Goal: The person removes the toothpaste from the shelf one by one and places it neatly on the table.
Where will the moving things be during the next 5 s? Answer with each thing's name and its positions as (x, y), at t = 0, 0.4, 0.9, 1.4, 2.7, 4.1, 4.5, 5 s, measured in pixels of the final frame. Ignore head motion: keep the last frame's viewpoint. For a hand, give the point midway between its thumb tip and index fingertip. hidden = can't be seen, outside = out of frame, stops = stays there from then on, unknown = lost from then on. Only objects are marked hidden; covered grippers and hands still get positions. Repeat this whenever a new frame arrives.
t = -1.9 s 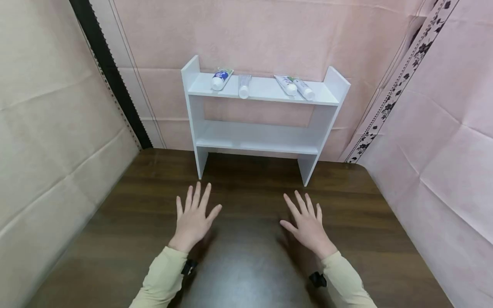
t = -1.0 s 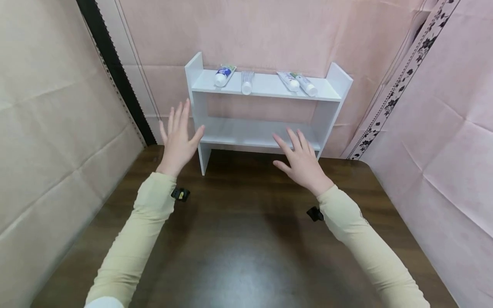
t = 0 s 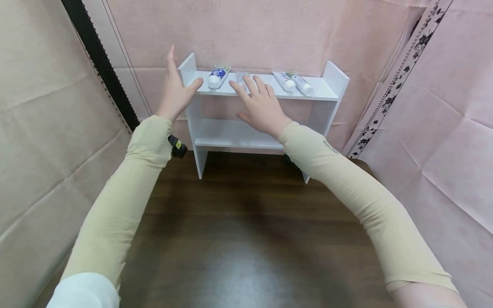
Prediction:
blue and green toothpaste tube: (218, 76) (218, 76) (217, 76) (211, 79) (217, 83) (225, 99) (223, 115) (226, 171)
left hand: (187, 61) (185, 70) stops
right hand: (233, 99) (215, 88) (209, 83) (207, 83) (210, 90) (221, 114) (223, 128) (225, 171)

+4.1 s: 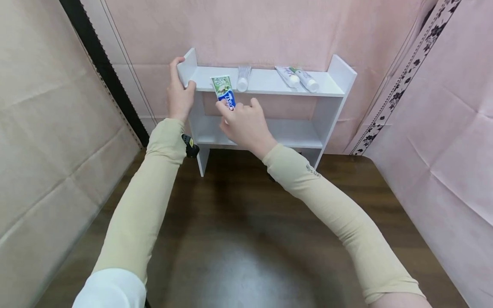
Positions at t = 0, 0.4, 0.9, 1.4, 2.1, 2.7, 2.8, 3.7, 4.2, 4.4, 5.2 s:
blue and green toothpaste tube: (226, 97) (223, 114) (227, 171) (227, 200) (228, 210) (227, 218) (228, 217) (227, 223) stops
right hand: (222, 112) (224, 126) (227, 171) (228, 201) (221, 219) (222, 231) (222, 232) (231, 132) (237, 85) (238, 80) (235, 85)

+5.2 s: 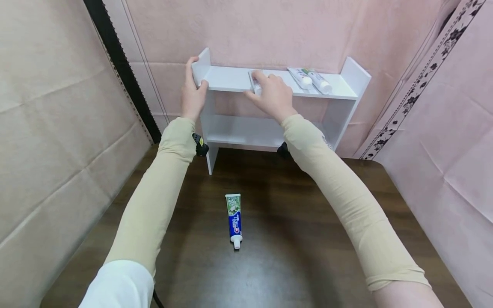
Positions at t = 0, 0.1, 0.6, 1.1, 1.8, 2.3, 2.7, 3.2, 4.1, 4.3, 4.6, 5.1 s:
pale grey toothpaste tube with fine print: (256, 82) (256, 83) (259, 86) (264, 90) (268, 113) (273, 130) (270, 148) (272, 173) (267, 200) (268, 201) (267, 212) (267, 212)
right hand: (248, 85) (251, 85) (256, 90) (258, 100) (266, 127) (273, 139) (271, 152) (270, 174) (266, 202) (262, 207) (262, 215) (262, 221)

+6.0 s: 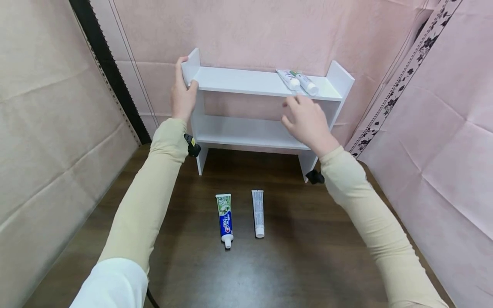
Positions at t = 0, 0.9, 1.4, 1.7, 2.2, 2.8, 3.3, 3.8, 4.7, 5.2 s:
white toothpaste tube with blue lettering: (288, 79) (286, 81) (283, 85) (281, 84) (281, 88) (283, 92) (286, 99) (287, 112) (280, 149) (284, 187)
right hand: (282, 111) (286, 84) (282, 87) (280, 84) (279, 90) (281, 100) (282, 110) (283, 123) (281, 158) (285, 192)

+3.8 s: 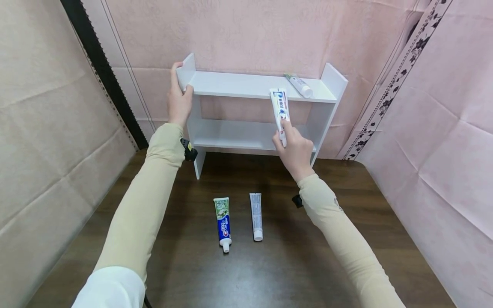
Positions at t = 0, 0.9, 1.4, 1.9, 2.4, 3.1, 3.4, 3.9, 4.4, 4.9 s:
white toothpaste tube with blue lettering: (281, 114) (276, 151) (281, 189) (279, 200) (278, 204) (278, 208) stops
right hand: (278, 125) (277, 160) (282, 194) (277, 201) (276, 214) (279, 213) (287, 174) (300, 98) (297, 83) (302, 91)

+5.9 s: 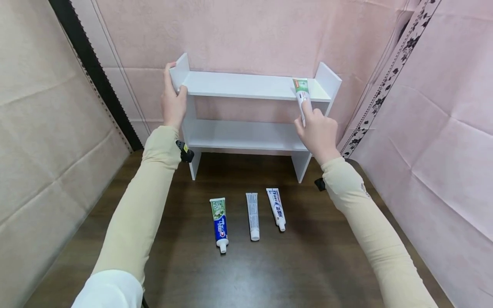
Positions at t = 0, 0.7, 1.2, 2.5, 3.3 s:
white toothpaste tube with green end: (303, 98) (314, 121) (308, 159) (301, 203) (300, 207)
right hand: (302, 112) (314, 137) (312, 165) (301, 207) (301, 213)

